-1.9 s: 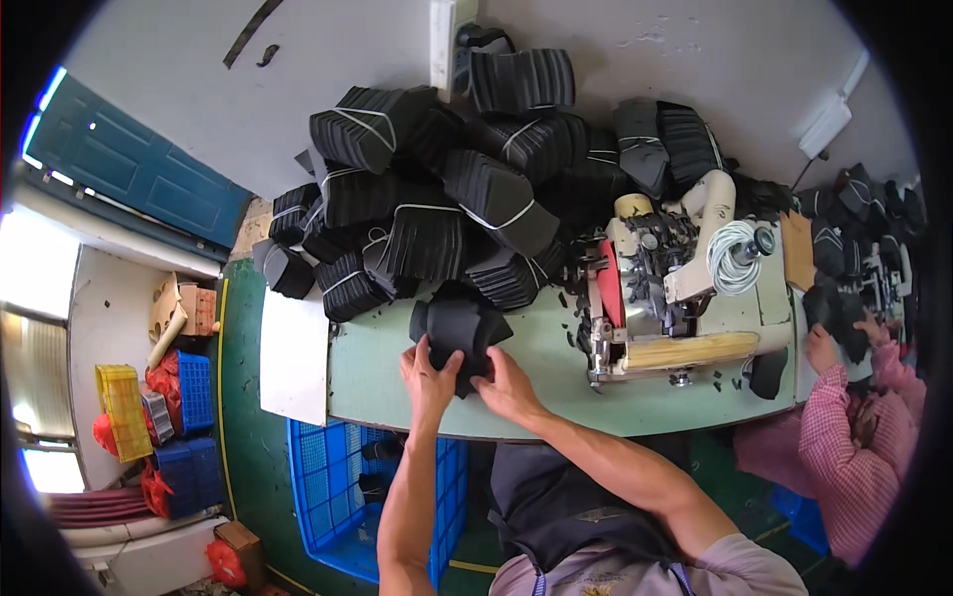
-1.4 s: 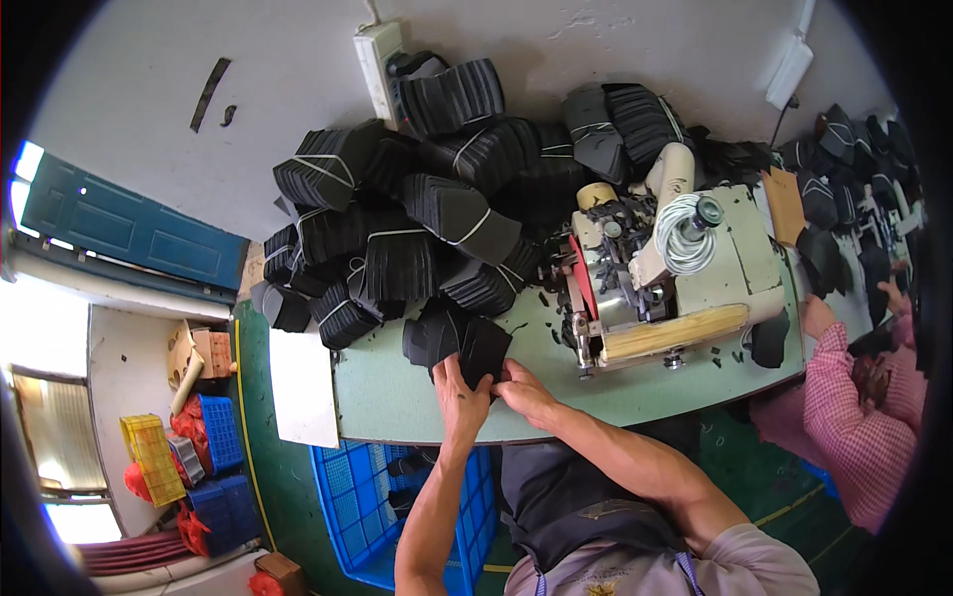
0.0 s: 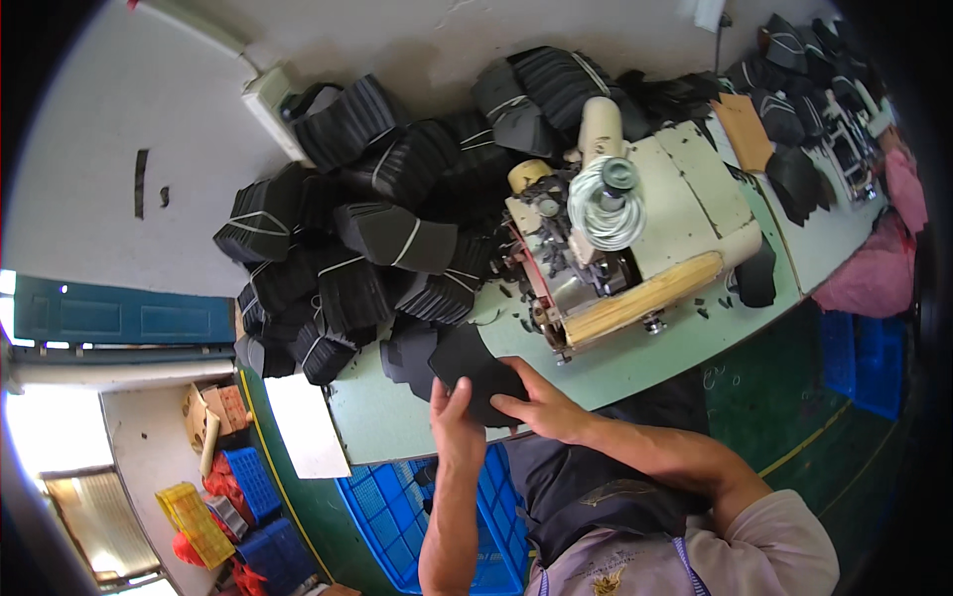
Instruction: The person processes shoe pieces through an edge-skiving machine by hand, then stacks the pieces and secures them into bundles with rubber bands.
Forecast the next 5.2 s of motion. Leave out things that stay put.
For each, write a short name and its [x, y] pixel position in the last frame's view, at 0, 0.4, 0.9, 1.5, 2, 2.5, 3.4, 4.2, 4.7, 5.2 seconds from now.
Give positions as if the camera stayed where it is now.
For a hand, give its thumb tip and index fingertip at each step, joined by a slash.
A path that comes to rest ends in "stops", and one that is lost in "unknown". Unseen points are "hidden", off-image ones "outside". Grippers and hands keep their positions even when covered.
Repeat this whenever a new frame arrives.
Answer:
stack of black shoe pieces: [476, 374] [569, 368] [565, 359] [590, 339] [590, 345] [592, 355] [610, 339] [598, 339] [608, 333] [610, 335]
left hand: [455, 379]/[458, 357] [547, 353]/[547, 302] [556, 307]/[539, 306] [561, 309]/[548, 306] [570, 318]/[562, 308] [545, 341]/[545, 342] [570, 329]/[570, 317] [560, 306]/[544, 300] [562, 306]/[552, 302] [560, 304]/[543, 301]
right hand: [493, 407]/[486, 375] [577, 387]/[571, 354] [599, 352]/[585, 342] [620, 348]/[610, 327] [619, 353]/[609, 328] [630, 363]/[621, 336] [633, 356]/[628, 333] [629, 361]/[626, 337] [638, 358]/[632, 327] [642, 358]/[636, 322]

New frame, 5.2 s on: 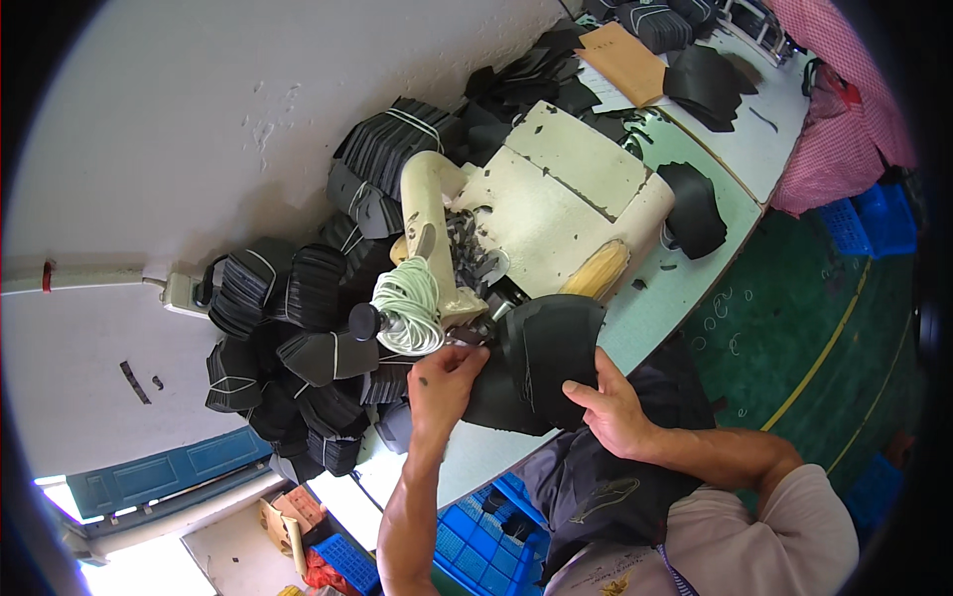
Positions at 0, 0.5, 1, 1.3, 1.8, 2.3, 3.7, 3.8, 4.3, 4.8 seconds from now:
stack of black shoe pieces: [538, 365] [543, 357] [549, 357] [560, 349] [547, 375] [533, 399] [537, 358] [533, 357] [541, 350] [538, 350]
left hand: [481, 354]/[471, 352] [481, 361]/[474, 354] [479, 358]/[475, 355] [490, 356]/[483, 347] [548, 496]/[545, 455] [488, 395]/[483, 379] [484, 366]/[482, 359] [483, 368]/[478, 359] [491, 367]/[486, 355] [486, 371]/[481, 363]
right hand: [567, 384]/[557, 344] [572, 378]/[561, 340] [577, 381]/[567, 338] [578, 379]/[566, 342] [553, 498]/[533, 463] [555, 399]/[546, 374] [570, 355]/[576, 322] [567, 354]/[573, 323] [579, 347]/[583, 315] [575, 349]/[578, 317]

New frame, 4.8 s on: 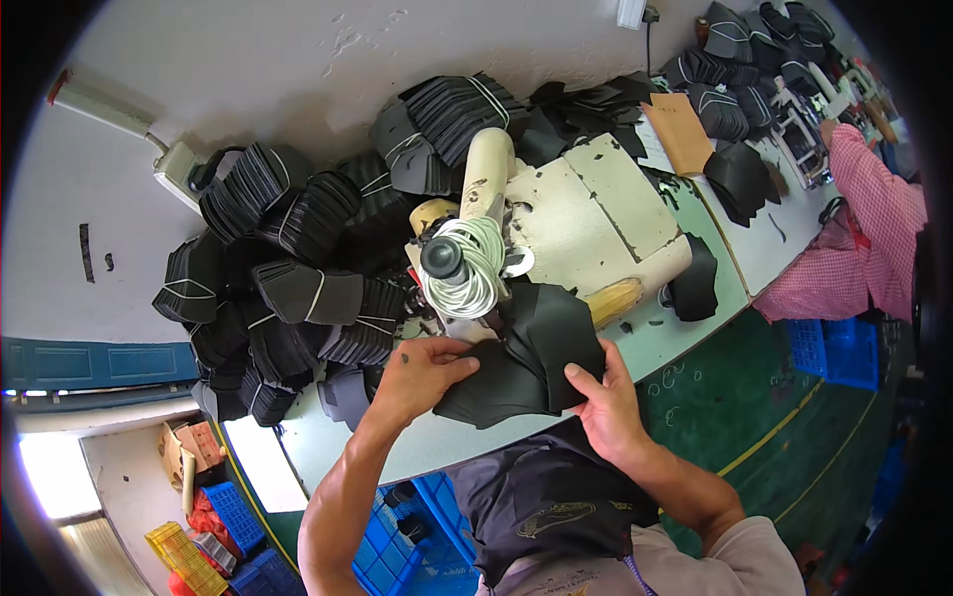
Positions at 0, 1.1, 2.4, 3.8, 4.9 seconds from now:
stack of black shoe pieces: [532, 356] [556, 342] [554, 530] [493, 372] [489, 372]
left hand: [475, 361]/[466, 352] [482, 353]/[476, 344] [510, 531]/[508, 507] [487, 341]/[479, 325] [471, 356]/[467, 340]
right hand: [571, 366]/[577, 338] [595, 358]/[602, 332] [540, 534]/[515, 499] [573, 331]/[554, 320] [575, 315]/[548, 306]

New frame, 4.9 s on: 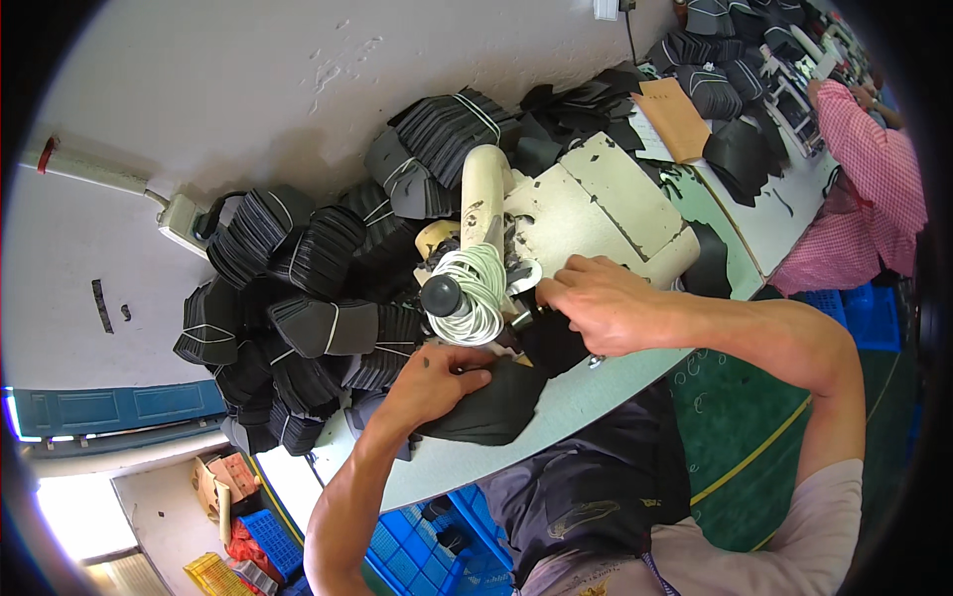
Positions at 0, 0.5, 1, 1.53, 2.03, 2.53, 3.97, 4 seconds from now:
stack of black shoe pieces: [506, 387] [507, 388] [504, 388] [515, 379] [531, 367] [531, 367] [608, 235] [608, 235]
stack of black shoe pieces: [368, 413] [368, 413] [368, 413] [368, 413] [368, 413] [368, 413] [373, 445] [373, 442]
left hand: [487, 374]/[483, 357] [489, 379]/[485, 361] [485, 372]/[480, 357] [490, 363]/[483, 346] [490, 357]/[481, 334] [488, 362]/[484, 358] [386, 443]/[348, 433] [389, 449]/[350, 434]
right hand: [586, 322]/[558, 316] [595, 318]/[567, 307] [607, 316]/[574, 311] [600, 322]/[564, 319] [594, 314]/[559, 315] [616, 314]/[579, 312] [549, 470]/[537, 439] [548, 471]/[535, 439]

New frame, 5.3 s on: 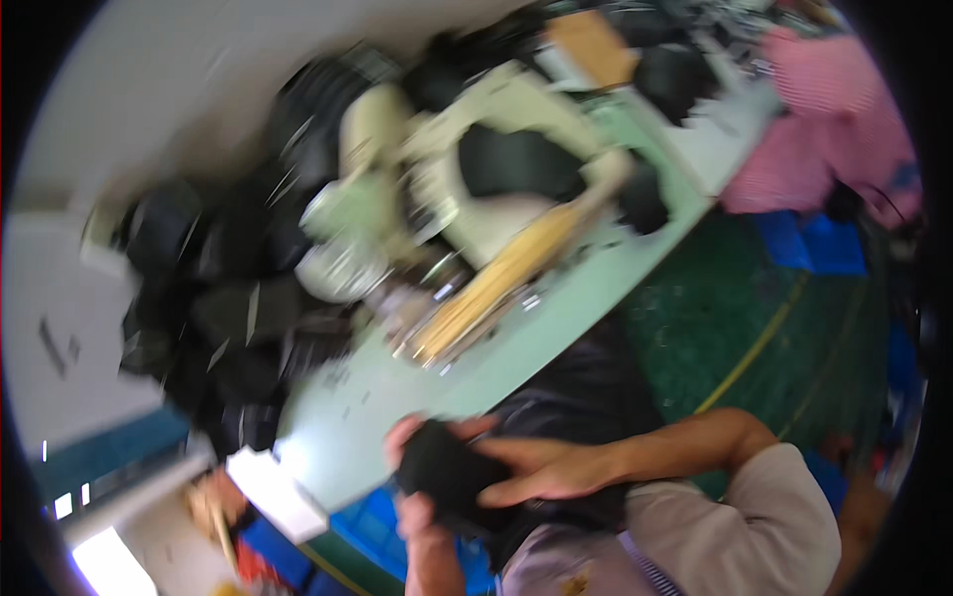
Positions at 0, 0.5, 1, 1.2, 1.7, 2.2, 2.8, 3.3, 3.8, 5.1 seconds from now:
stack of black shoe pieces: [454, 477] [445, 391] [423, 377] [434, 348] [437, 346] [445, 334] [448, 334] [454, 334] [449, 338] [501, 305]
left hand: [417, 509]/[408, 416] [373, 393]/[365, 332] [394, 331]/[386, 338] [398, 330]/[394, 325] [398, 328]/[387, 329] [394, 330]/[389, 323] [391, 332]/[383, 325] [392, 338]/[389, 330] [393, 334]/[384, 338] [424, 354]/[402, 326]
right hand: [478, 500]/[445, 479] [443, 415]/[429, 379] [453, 363]/[444, 350] [466, 354]/[458, 337] [469, 355]/[463, 327] [476, 351]/[470, 323] [480, 352]/[471, 323] [484, 352]/[476, 321] [481, 355]/[475, 324] [499, 360]/[488, 320]

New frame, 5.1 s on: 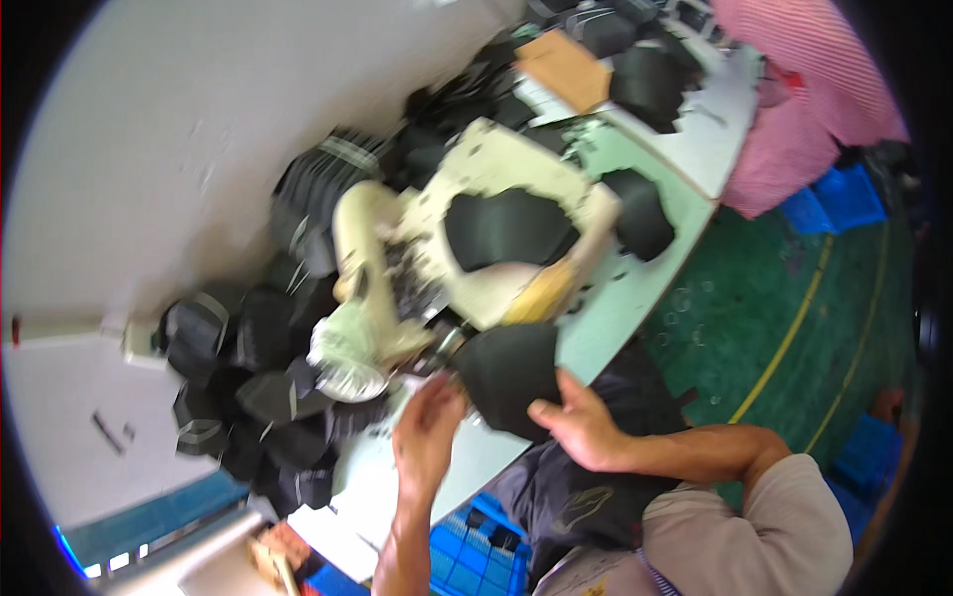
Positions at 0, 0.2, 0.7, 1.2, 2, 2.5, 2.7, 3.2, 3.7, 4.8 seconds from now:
stack of black shoe pieces: [509, 377] [478, 434] [492, 486] [461, 418] [482, 388] [487, 383] [485, 383] [489, 372] [498, 360] [512, 379]
left hand: [460, 407]/[438, 382] [479, 469]/[441, 424] [455, 486]/[445, 463] [429, 400]/[430, 406] [436, 395]/[435, 391] [439, 399]/[436, 388] [440, 396]/[430, 386] [440, 400]/[434, 388] [446, 389]/[439, 382] [510, 442]/[486, 414]
right hand: [527, 408]/[515, 369] [502, 459]/[499, 407] [516, 494]/[498, 458] [489, 401]/[487, 390] [520, 377]/[518, 351] [533, 368]/[529, 338] [529, 368]/[525, 341] [536, 362]/[531, 336] [544, 355]/[540, 330] [546, 418]/[540, 367]

